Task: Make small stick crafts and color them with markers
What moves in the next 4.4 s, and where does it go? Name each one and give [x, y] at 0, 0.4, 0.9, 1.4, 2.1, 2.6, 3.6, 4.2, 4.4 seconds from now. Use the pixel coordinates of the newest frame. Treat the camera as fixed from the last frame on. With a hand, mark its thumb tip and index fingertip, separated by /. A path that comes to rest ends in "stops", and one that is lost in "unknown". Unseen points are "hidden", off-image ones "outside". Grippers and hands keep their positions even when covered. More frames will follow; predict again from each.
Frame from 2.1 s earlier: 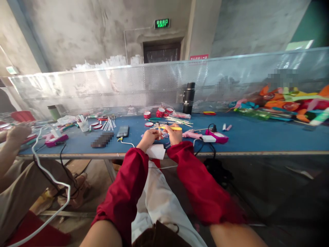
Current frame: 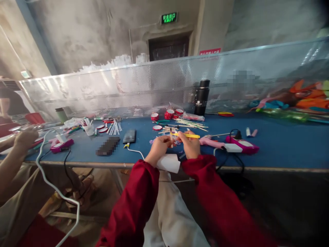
yellow marker: [188, 135] [188, 135] [190, 136] [188, 138] [186, 136] [186, 136] [181, 141] [186, 126] [183, 127]
small wooden stick craft: [171, 136] [172, 137] [173, 137] [173, 139] [174, 135] [166, 132] [161, 125] [171, 130] [169, 130]
left hand: [175, 140]/[173, 145] [175, 142]/[173, 146] [178, 141]/[175, 147] [176, 142]/[174, 147] [171, 140]/[173, 142] [168, 138]/[170, 141] [163, 126]/[165, 127] [173, 133]/[173, 135] [172, 134]/[173, 134]
right hand: [178, 131]/[180, 137] [179, 130]/[181, 136] [182, 131]/[182, 137] [179, 133]/[179, 137] [176, 132]/[179, 135] [180, 130]/[177, 131] [171, 144]/[171, 141] [182, 122]/[181, 123] [179, 124]/[179, 125]

